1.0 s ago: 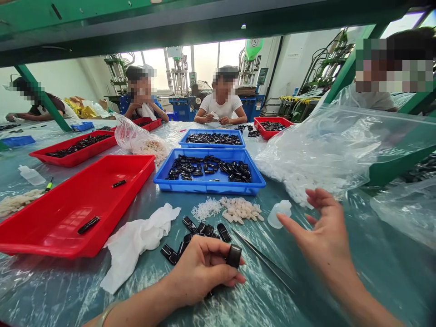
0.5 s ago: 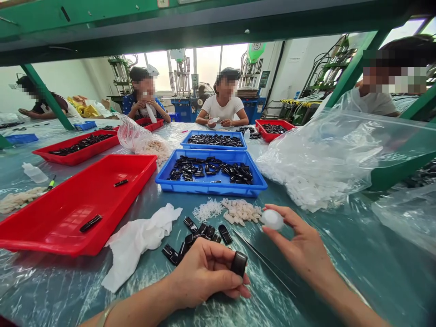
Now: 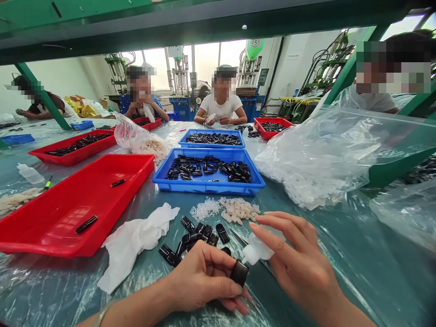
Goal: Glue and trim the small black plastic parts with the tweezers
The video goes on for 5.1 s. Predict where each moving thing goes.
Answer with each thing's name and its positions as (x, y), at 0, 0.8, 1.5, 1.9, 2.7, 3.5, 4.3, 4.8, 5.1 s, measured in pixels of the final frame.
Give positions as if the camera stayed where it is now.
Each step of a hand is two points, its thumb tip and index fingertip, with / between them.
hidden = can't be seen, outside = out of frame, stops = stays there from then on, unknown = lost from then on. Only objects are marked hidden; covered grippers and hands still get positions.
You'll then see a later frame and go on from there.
left hand: (247, 292)/(252, 291) (250, 296)/(252, 299) (251, 296)/(253, 299) (249, 295)/(252, 298) (247, 295)/(251, 298) (248, 297)/(251, 298) (249, 296)/(250, 299) (250, 300)/(250, 304) (249, 300)/(251, 306)
right hand: (276, 235)/(252, 231) (275, 238)/(251, 235) (277, 238)/(252, 238) (278, 236)/(252, 237) (275, 235)/(254, 238) (272, 238)/(254, 241) (273, 242)/(256, 243) (274, 246)/(255, 244) (274, 248)/(254, 243)

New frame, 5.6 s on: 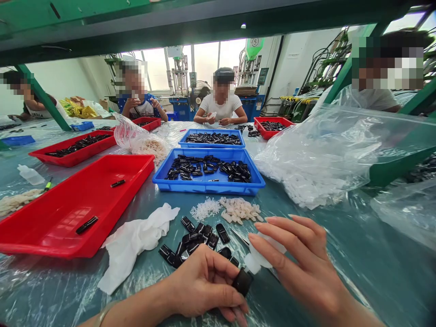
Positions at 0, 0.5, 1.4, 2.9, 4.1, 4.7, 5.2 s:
small translucent glue bottle: (262, 253) (261, 253) (278, 211) (279, 212) (257, 252) stops
small black plastic shell: (243, 282) (243, 283) (227, 248) (229, 262) (239, 275) stops
left hand: (251, 302)/(252, 308) (251, 303)/(251, 308) (238, 261)/(239, 259) (240, 273)/(243, 262) (249, 296)/(250, 299) stops
right hand: (272, 245)/(253, 242) (272, 242)/(252, 240) (268, 214)/(274, 213) (269, 213)/(276, 198) (275, 238)/(251, 235) (275, 239)/(251, 238) (272, 240)/(251, 238)

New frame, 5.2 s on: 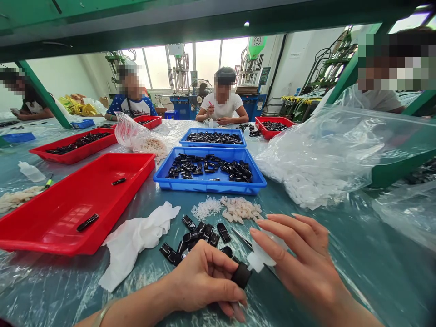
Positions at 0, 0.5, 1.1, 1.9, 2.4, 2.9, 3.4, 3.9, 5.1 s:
small translucent glue bottle: (264, 253) (265, 253) (262, 251) (284, 211) (281, 214) stops
small black plastic shell: (241, 276) (241, 276) (242, 279) (236, 276) (233, 256) (234, 255) (236, 258) (238, 265) (236, 261)
left hand: (250, 297)/(252, 298) (249, 297)/(251, 298) (251, 302)/(250, 302) (251, 297)/(251, 280) (246, 270)/(245, 270) (245, 268)/(248, 270) (247, 270)/(247, 274) (248, 279)/(249, 284) (241, 273)/(244, 283)
right hand: (274, 240)/(254, 237) (273, 241)/(253, 238) (272, 239)/(251, 237) (273, 213)/(274, 206) (269, 219)/(261, 212) (260, 222)/(253, 224) (257, 229)/(253, 234) (246, 257)/(243, 259) (240, 260)/(232, 246)

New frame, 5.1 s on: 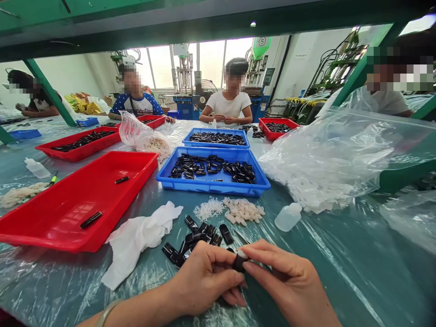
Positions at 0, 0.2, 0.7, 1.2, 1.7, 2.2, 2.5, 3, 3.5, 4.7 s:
small black plastic shell: (240, 263) (240, 264) (239, 266) (235, 258) (218, 241) (215, 244) (226, 259) (236, 263) (235, 263) (233, 258)
tiny clear plastic insert: hidden hidden hidden hidden hidden hidden (235, 239) (238, 254) (239, 256) hidden
left hand: (245, 276)/(248, 286) (245, 277)/(246, 287) (244, 280)/(245, 289) (245, 268)/(244, 276) (216, 216)/(234, 242) (219, 221)/(235, 246) (242, 259)/(240, 270) (248, 272)/(245, 284) (247, 274)/(245, 284) (244, 264)/(240, 279)
right hand: (244, 263)/(237, 248) (244, 262)/(234, 252) (245, 264)/(237, 274) (245, 259)/(232, 250) (225, 216)/(222, 224) (221, 213)/(221, 219) (236, 232)/(238, 238) (240, 257)/(237, 257) (241, 253)/(240, 257) (238, 254)/(232, 259)

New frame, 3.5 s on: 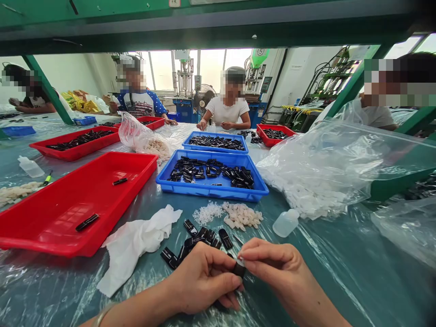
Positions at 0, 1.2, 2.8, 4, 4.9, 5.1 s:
small black plastic shell: (239, 270) (236, 264) hidden (121, 192) stops
small black plastic shell: hidden hidden (230, 282) (240, 270) (238, 276) (235, 271)
left hand: (248, 280)/(245, 291) (245, 270)/(241, 286) unknown
right hand: (242, 259)/(241, 263) (239, 260)/(233, 265) (238, 280)/(229, 290) (243, 261)/(240, 255) (255, 244)/(243, 242) (291, 216)/(295, 199)

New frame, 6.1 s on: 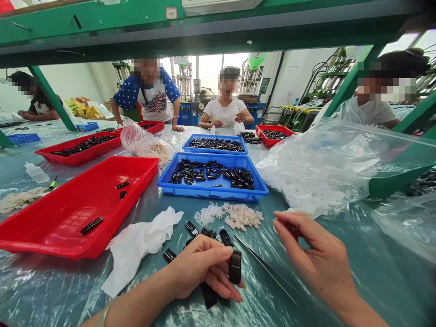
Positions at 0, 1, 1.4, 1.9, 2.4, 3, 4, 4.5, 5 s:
small translucent glue bottle: (285, 223) (285, 223) (285, 223) (286, 220) (285, 219) (269, 236) (265, 250) stops
small black plastic shell: (235, 267) (235, 267) (235, 267) (234, 264) (234, 263) (238, 272) (241, 282) stops
left hand: (234, 247)/(239, 276) (233, 248)/(241, 275) (232, 246)/(241, 276) (230, 242)/(241, 271) (232, 242)/(240, 270) (240, 276)/(246, 277) (245, 284)/(248, 297) (245, 284)/(248, 298) (244, 288)/(248, 301)
right hand: (277, 224)/(273, 219) (285, 211)/(300, 189) (277, 216)/(295, 193) (274, 223)/(281, 207) (274, 224)/(276, 220) (275, 233)/(257, 216) (282, 243)/(251, 233) stops

